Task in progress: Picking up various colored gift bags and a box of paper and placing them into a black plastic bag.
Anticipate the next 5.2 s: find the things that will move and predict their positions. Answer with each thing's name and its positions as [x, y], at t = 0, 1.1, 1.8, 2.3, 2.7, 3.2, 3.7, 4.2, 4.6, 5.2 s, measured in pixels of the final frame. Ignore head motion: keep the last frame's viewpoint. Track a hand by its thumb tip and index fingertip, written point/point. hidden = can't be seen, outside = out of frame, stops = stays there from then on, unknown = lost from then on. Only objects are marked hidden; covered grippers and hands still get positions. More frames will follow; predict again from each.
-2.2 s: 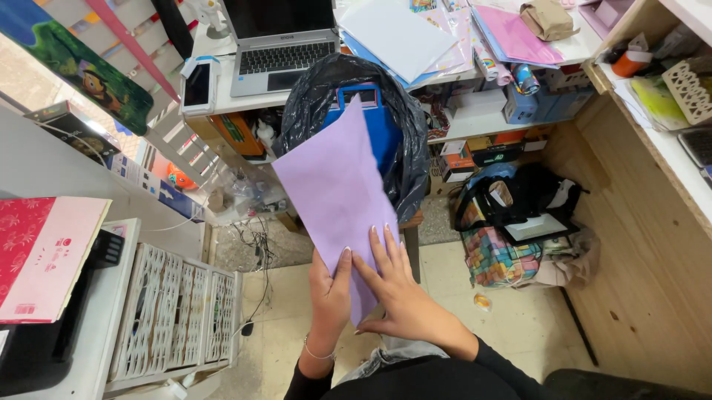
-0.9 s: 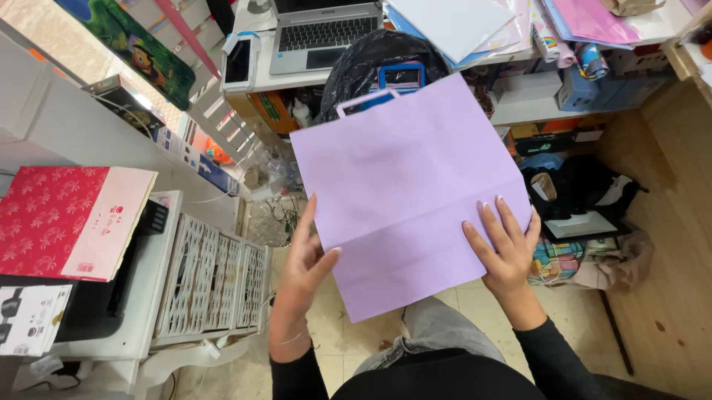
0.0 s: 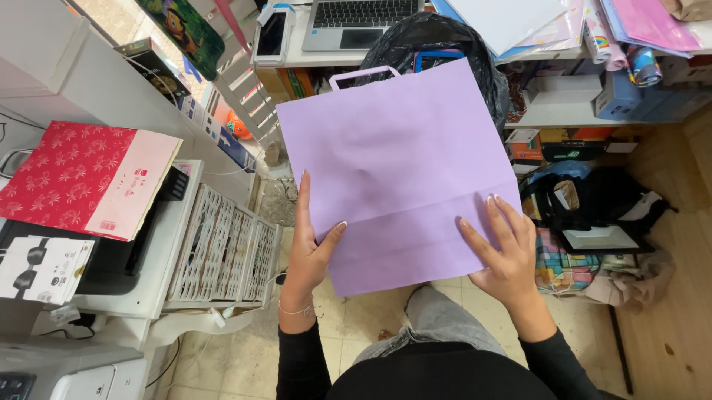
lilac paper gift bag: [398, 178] [425, 191] [435, 258] [431, 253] [440, 266] [435, 262] [432, 248] [434, 257] [443, 258] [441, 252]
left hand: [344, 222]/[304, 174] [376, 236]/[392, 217] [432, 266]/[443, 236] [390, 246]/[404, 246] [423, 264]/[429, 261] [403, 249]/[408, 243] [406, 248]/[409, 243] [431, 255]/[436, 246] [437, 255]/[440, 252] [408, 241]/[414, 228]
right hand: [471, 240]/[458, 226] [437, 278]/[450, 209] [453, 259]/[452, 264] [454, 262]/[489, 201] [464, 254]/[461, 256] [451, 257]/[462, 225] [475, 245]/[484, 253] [460, 255]/[472, 265] [454, 253]/[453, 256] [479, 253]/[472, 254]

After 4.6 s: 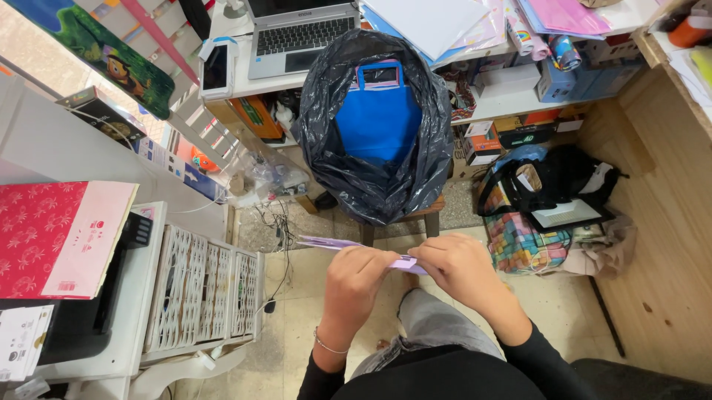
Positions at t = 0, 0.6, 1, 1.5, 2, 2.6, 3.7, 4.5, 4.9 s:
lilac paper gift bag: [403, 262] [400, 257] [412, 265] [409, 268] [406, 261] [409, 257] [389, 262] [397, 257] [388, 252]
left hand: [393, 261]/[397, 257] [367, 251]/[370, 238] [378, 256]/[386, 265] [376, 259]/[381, 262] [378, 259]/[382, 257] [341, 276]/[354, 268] [348, 256]/[353, 260] [368, 249]/[372, 254] [376, 259]/[375, 254]
right hand: [414, 256]/[415, 259] [435, 252]/[429, 254] [433, 258]/[433, 257] [430, 263]/[432, 258] [449, 258]/[431, 251] [436, 254]/[486, 193] [447, 251]/[449, 247] [440, 252]/[443, 256] [435, 253]/[434, 261]

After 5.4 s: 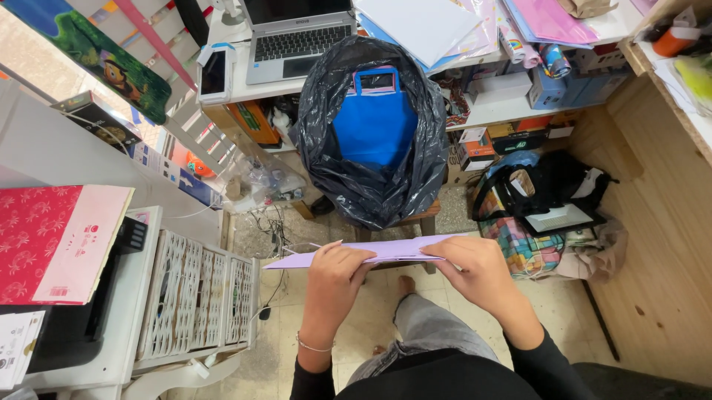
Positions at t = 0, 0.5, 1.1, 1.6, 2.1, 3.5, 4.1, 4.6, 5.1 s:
lilac paper gift bag: [389, 250] [402, 270] [407, 257] [410, 261] [410, 260] [173, 384] outside outside hidden
left hand: [374, 260]/[372, 259] [392, 267]/[398, 265] [372, 266]/[379, 265] [377, 271]/[380, 270] [380, 258]/[378, 244] [270, 355]/[253, 346] outside outside unknown
right hand: [432, 256]/[424, 251] [417, 265]/[411, 261] [445, 262]/[427, 256] [440, 263]/[425, 260] [447, 261]/[428, 259] [297, 358]/[254, 371] outside outside unknown

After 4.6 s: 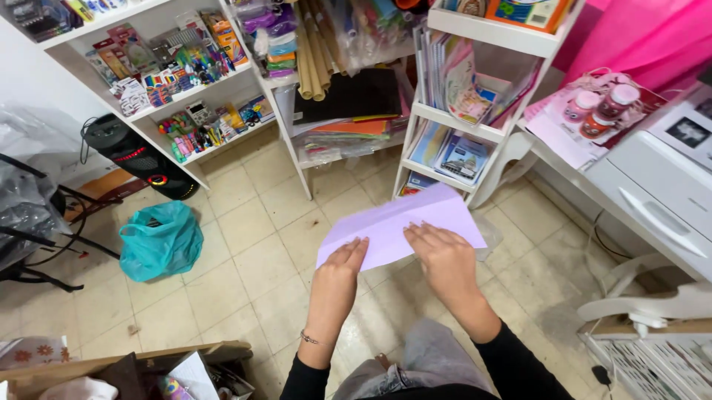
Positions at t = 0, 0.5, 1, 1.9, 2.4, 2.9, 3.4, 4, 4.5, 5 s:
lilac paper gift bag: [397, 228] [335, 54] outside outside outside outside outside hidden hidden hidden
left hand: [355, 260]/[367, 240] [308, 101]/[314, 84] outside outside outside outside [398, 75]/[423, 56] [412, 302]/[448, 321] outside outside
right hand: [415, 241]/[402, 234] [380, 96]/[366, 87] outside outside outside outside [411, 75]/[436, 87] [417, 310]/[436, 344] outside outside

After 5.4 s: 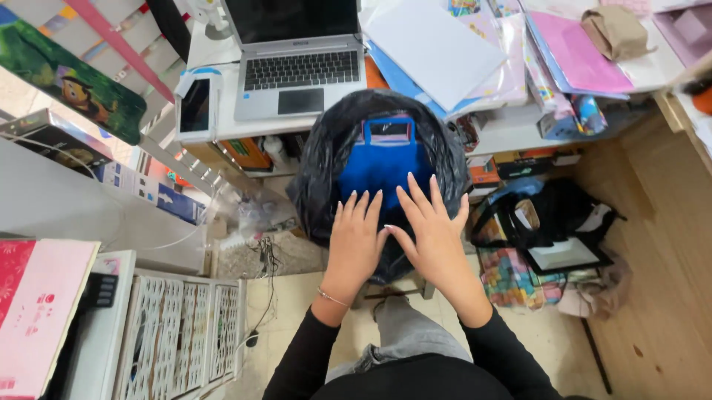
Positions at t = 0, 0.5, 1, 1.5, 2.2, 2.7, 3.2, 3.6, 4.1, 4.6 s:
blue paper gift bag: [384, 178] [384, 178] [384, 178] [391, 179] [375, 183] [364, 191] [449, 147] [414, 176] [403, 202] [385, 201]
left hand: [389, 229]/[380, 192] [358, 162]/[356, 120] [310, 158]/[340, 143] [375, 168]/[373, 156] [332, 177]/[330, 182] [279, 200]/[273, 206] [328, 215]/[300, 186] [376, 251]/[394, 225] [352, 236]/[364, 225] [364, 247]/[374, 238]
right hand: [389, 227]/[397, 190] [395, 141]/[400, 102] [418, 150]/[412, 146] [415, 143]/[408, 134] [416, 178]/[423, 138] [410, 206]/[414, 160] [517, 192]/[525, 190] [436, 251]/[543, 266] [444, 274]/[427, 265] [453, 295]/[452, 243]

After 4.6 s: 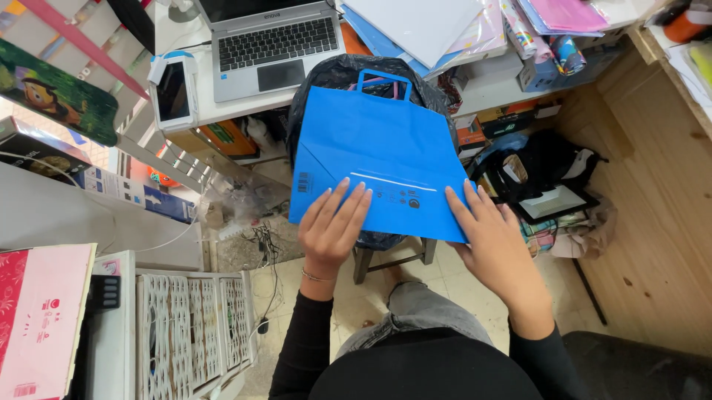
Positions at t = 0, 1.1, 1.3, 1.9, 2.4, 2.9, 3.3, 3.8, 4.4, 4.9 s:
blue paper gift bag: [378, 161] [433, 177] [427, 201] [427, 230] [440, 237] [403, 243] [350, 251] [221, 356] outside outside
left hand: [365, 202]/[374, 192] [395, 207]/[408, 203] [431, 227]/[440, 228] [415, 227]/[415, 233] [404, 229]/[399, 233] [361, 225]/[289, 201] [272, 303]/[278, 296] outside outside outside
right hand: [455, 240]/[448, 189] [475, 232]/[452, 219] [458, 246]/[440, 228] [468, 255]/[471, 224] [477, 250]/[470, 242] [481, 220]/[484, 231] [422, 212]/[449, 173] [300, 371]/[228, 338] outside outside

